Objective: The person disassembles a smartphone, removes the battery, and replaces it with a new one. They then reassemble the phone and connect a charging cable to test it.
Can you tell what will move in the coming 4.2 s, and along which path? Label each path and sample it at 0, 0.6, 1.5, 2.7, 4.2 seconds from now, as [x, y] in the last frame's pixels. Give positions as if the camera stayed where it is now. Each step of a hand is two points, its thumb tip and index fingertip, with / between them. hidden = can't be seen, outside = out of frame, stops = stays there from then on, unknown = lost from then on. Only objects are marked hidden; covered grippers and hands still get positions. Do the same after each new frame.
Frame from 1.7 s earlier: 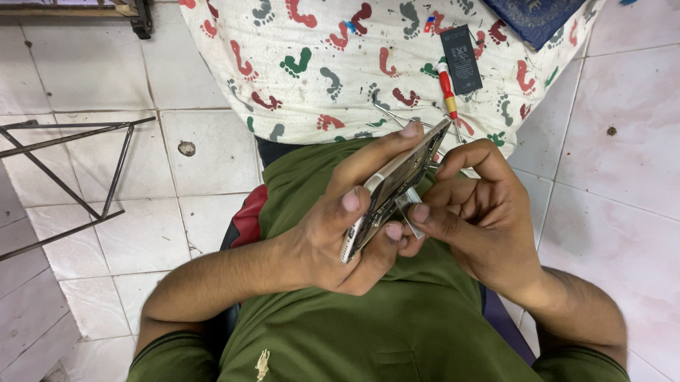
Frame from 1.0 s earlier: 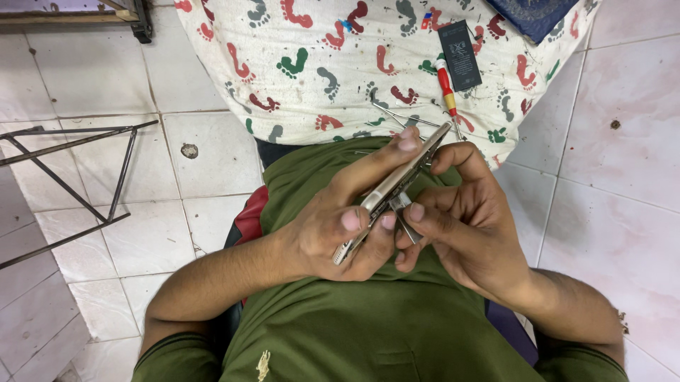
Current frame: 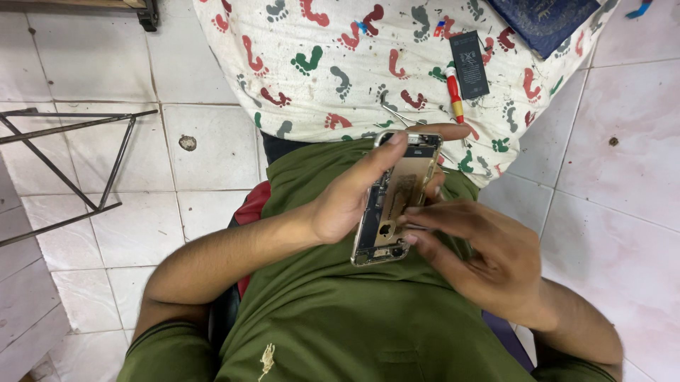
opened gold smartphone housing: [396, 198] [404, 232] [402, 228] [393, 250] [413, 190]
small flat metal pry blade: [409, 225] [414, 236] [412, 229] [412, 226] [407, 247]
left hand: [399, 133]/[458, 133] [426, 140]/[474, 162] [422, 143]/[461, 153] [378, 323]/[405, 243] [384, 195]/[434, 121]
right hand: [418, 239]/[418, 215] [435, 251]/[423, 237] [430, 233]/[418, 225] [412, 240]/[404, 230] [427, 240]/[417, 234]

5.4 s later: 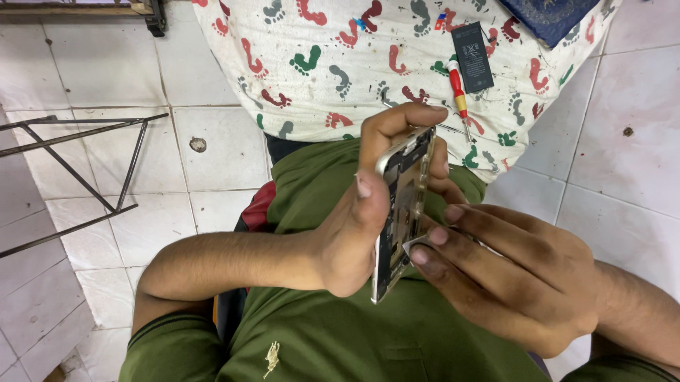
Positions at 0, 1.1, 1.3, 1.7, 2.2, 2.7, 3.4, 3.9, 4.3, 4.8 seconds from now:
opened gold smartphone housing: [402, 212] [406, 197] [407, 220] [397, 228] [395, 201] [407, 217] [406, 203] [395, 224] [394, 232] [387, 185]
small flat metal pry blade: [418, 246] hidden hidden hidden [409, 240] [406, 236] [408, 241] [406, 242] [417, 238] [431, 233]
left hand: [360, 193]/[425, 120] [327, 312]/[409, 130] [340, 338]/[418, 167] [429, 293]/[428, 313] [368, 176]/[426, 115] [389, 155]/[450, 139] [372, 169]/[449, 117] [336, 314]/[417, 159] [389, 339]/[430, 312] [382, 241]/[415, 118]
right hand: [438, 251]/[427, 250] [422, 248]/[421, 235] [417, 247]/[422, 235] [413, 244]/[402, 227] [447, 272]/[423, 236] [448, 275]/[420, 230] [431, 239]/[418, 226] [414, 252]/[420, 239] [412, 253]/[412, 237] [431, 247]/[421, 223]

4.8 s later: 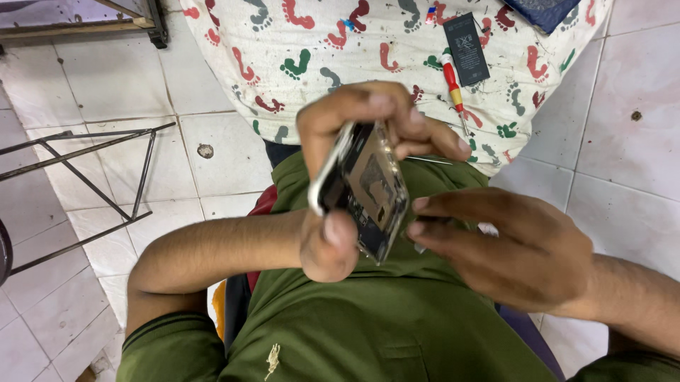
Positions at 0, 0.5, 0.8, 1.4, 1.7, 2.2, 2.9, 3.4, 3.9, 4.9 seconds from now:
opened gold smartphone housing: [367, 189] [400, 218] [401, 214] [402, 213] [396, 210] [404, 212] [405, 210] [372, 251] [377, 253] [411, 216]
small flat metal pry blade: [427, 231] [398, 242] [400, 238] [412, 246] [438, 245] [423, 245] [411, 245] hidden hidden [425, 268]
left hand: [362, 245]/[393, 119] [371, 174]/[441, 126] [380, 171]/[441, 127] [353, 190]/[442, 131] [343, 185]/[434, 124] [356, 187]/[441, 130] [355, 180]/[437, 136] [325, 351]/[391, 213] [427, 280]/[413, 354] [402, 240]/[459, 137]
right hand: [429, 245]/[415, 222] [432, 266]/[418, 231] [436, 268]/[413, 228] [447, 273]/[422, 237] [440, 277]/[431, 258] [440, 251]/[443, 228] [436, 252]/[428, 232] [420, 256]/[421, 247] [417, 257]/[415, 254] [464, 291]/[438, 268]

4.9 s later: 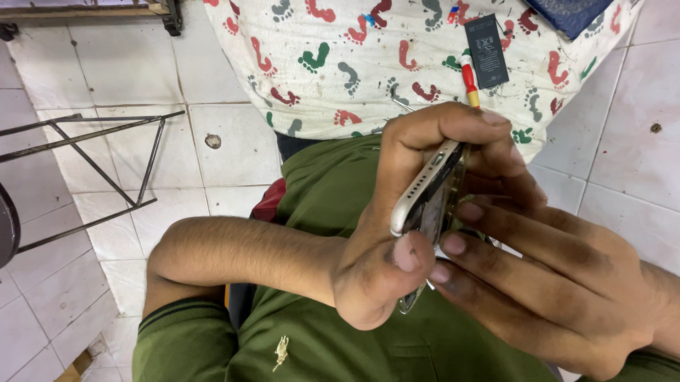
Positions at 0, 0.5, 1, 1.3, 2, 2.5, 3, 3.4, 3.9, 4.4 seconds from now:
opened gold smartphone housing: [428, 218] [425, 212] [410, 236] [400, 266] [411, 295] [380, 210] [331, 148] [365, 157] [405, 168] [413, 182]
small flat metal pry blade: [436, 271] hidden hidden hidden hidden hidden [429, 121] stops
red and yellow screwdriver: [472, 91] [472, 91] [472, 91] [472, 91] [472, 91] [472, 91] [472, 91] [472, 89] [560, 110] [580, 156]
left hand: [422, 241]/[481, 140] [416, 272]/[468, 136] [345, 348]/[452, 187] [337, 369]/[433, 223] outside/[447, 340] [413, 265]/[403, 187] [299, 96]/[344, 56] [365, 109]/[376, 61] [432, 178]/[436, 156] [444, 218]/[441, 193]
right hand: [473, 297]/[449, 271] [468, 290]/[449, 260] [439, 267]/[441, 253] [436, 275]/[438, 258] [447, 269]/[443, 253] [480, 178]/[484, 162] [466, 107]/[465, 89] [461, 88]/[469, 70] [552, 116]/[595, 61] [569, 160]/[631, 105]

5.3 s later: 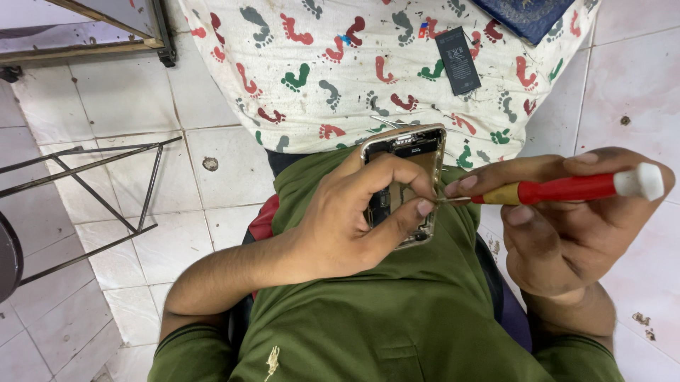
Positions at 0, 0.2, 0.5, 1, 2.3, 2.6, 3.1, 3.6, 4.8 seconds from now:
opened gold smartphone housing: [402, 187] [412, 201] [418, 213] [420, 219] [391, 211] [392, 215] [405, 220] [403, 229] hidden
red and yellow screwdriver: [537, 192] [543, 200] [544, 208] [541, 204] [463, 117] stops
left hand: [422, 210]/[420, 194] [423, 216]/[415, 204] [425, 226]/[419, 217] [422, 230]/[417, 221] [412, 219]/[407, 210] [417, 221]/[412, 213] [425, 246]/[426, 150] [399, 244]/[407, 127] [396, 140]/[417, 77]
right hand: [523, 194]/[561, 158] [529, 204]/[583, 160] [521, 214]/[567, 172] [523, 207]/[567, 166] [447, 221]/[453, 200] [431, 223]/[436, 210] [428, 219]/[442, 203] [406, 220]/[408, 208] [408, 110]/[427, 117]

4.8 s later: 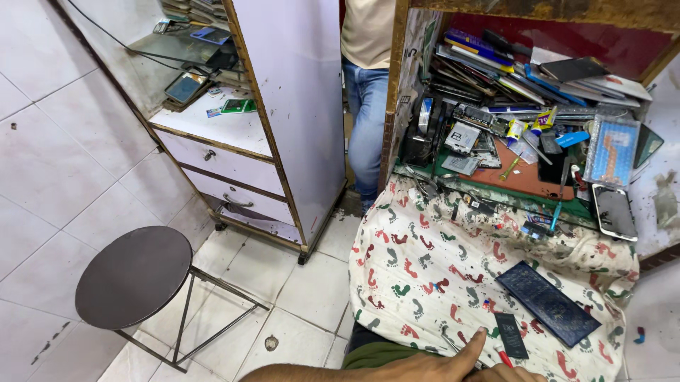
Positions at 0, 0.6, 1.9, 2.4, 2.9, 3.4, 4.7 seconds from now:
small flat metal pry blade: [465, 357] [465, 357] [465, 357] [465, 357] [465, 357] [465, 357] outside
left hand: [453, 380]/[477, 336] outside/[478, 330] outside/[487, 329] outside/[481, 348] outside/[478, 350] outside/[450, 317] outside/[460, 361]
right hand: [466, 365]/[482, 379] [481, 373]/[486, 365] outside/[456, 347] outside outside outside/[509, 377] outside

